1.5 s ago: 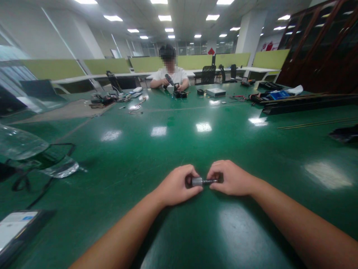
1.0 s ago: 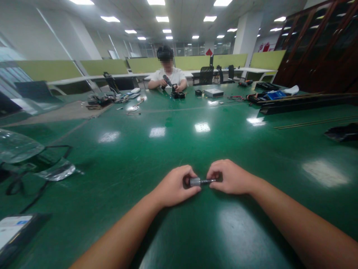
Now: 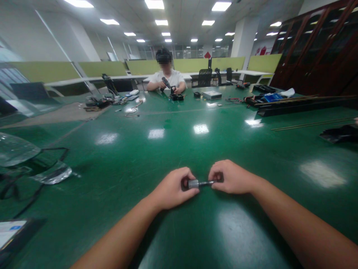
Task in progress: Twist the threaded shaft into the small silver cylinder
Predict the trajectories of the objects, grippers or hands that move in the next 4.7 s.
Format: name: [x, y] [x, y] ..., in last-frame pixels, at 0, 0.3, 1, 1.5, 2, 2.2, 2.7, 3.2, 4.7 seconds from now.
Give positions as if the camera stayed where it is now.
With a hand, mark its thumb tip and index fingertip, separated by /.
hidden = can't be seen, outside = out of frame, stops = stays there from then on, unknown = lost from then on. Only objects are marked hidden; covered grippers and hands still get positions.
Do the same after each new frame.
right hand: [215, 186]/[212, 184] [216, 186]/[213, 185] [221, 184]/[217, 182] [201, 186]/[199, 183] [203, 187]/[201, 185] [203, 187]/[202, 185] [206, 188]/[204, 185] [207, 187]/[205, 185] [215, 185]/[213, 182]

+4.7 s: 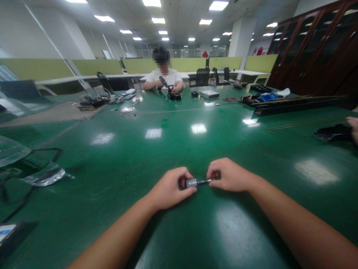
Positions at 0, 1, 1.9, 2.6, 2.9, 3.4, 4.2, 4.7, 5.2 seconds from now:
small silver cylinder: [191, 183] [188, 185] [182, 185] [183, 185] [184, 180] [184, 185] stops
dark threaded shaft: [204, 182] [201, 183] [195, 184] [196, 183] [195, 180] [196, 183] stops
left hand: [195, 189]/[191, 185] [190, 191]/[188, 186] [186, 192]/[183, 185] [187, 193]/[185, 184] [189, 186]/[188, 180] [188, 192]/[187, 184] stops
right hand: [212, 184]/[210, 182] [209, 186]/[208, 183] [200, 187]/[199, 185] [196, 188]/[196, 185] [193, 186]/[190, 182] [194, 188]/[192, 184] [198, 187]/[197, 185] [200, 188]/[199, 185] [203, 188]/[201, 185]

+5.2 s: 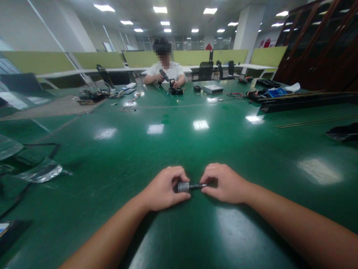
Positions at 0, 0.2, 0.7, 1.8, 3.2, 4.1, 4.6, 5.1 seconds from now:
right hand: [204, 191]/[202, 188] [205, 190]/[203, 188] [205, 190]/[204, 188] [213, 186]/[211, 184] [196, 189]/[195, 186] [198, 190]/[197, 187] [200, 189]/[200, 187] [202, 189]/[202, 186]

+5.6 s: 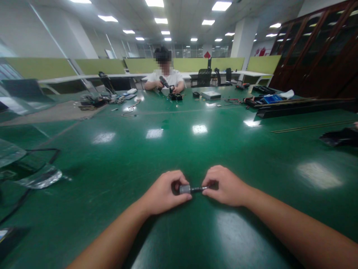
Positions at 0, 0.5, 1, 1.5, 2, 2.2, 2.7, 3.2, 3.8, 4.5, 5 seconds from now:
right hand: [204, 193]/[205, 191] [206, 193]/[207, 190] [211, 190]/[210, 189] [205, 191]/[206, 189] [195, 193]/[193, 190] [195, 196]/[193, 190] [196, 194]/[195, 192] [199, 194]/[198, 192] [203, 194]/[201, 191] [205, 193]/[203, 192] [207, 193]/[205, 191]

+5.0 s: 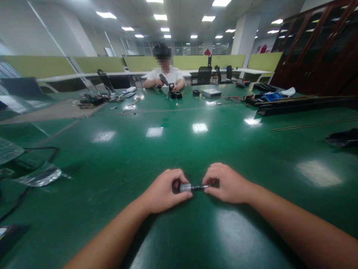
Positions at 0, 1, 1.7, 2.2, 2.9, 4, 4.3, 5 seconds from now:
right hand: [206, 191]/[205, 189] [210, 189]/[208, 188] [212, 187]/[211, 186] [193, 192]/[192, 189] [196, 191]/[193, 189] [197, 194]/[195, 191] [198, 193]/[195, 191] [198, 196]/[197, 193]

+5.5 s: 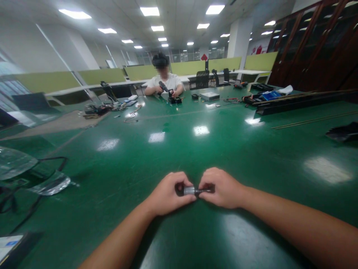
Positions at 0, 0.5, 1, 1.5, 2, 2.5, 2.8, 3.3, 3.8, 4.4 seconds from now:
left hand: [194, 198]/[190, 192] [193, 198]/[189, 191] [192, 196]/[188, 191] [192, 197]/[188, 191] [193, 196]/[188, 190] [194, 196]/[188, 191] [194, 196]/[188, 192] [194, 195]/[192, 187] [196, 194]/[195, 187] [199, 197]/[199, 190]
right hand: [202, 195]/[202, 193] [202, 194]/[202, 192] [203, 193]/[203, 191] [204, 193]/[204, 190] [208, 191]/[209, 189] [211, 191]/[212, 188] [214, 190]/[214, 187] [201, 192]/[202, 189] stops

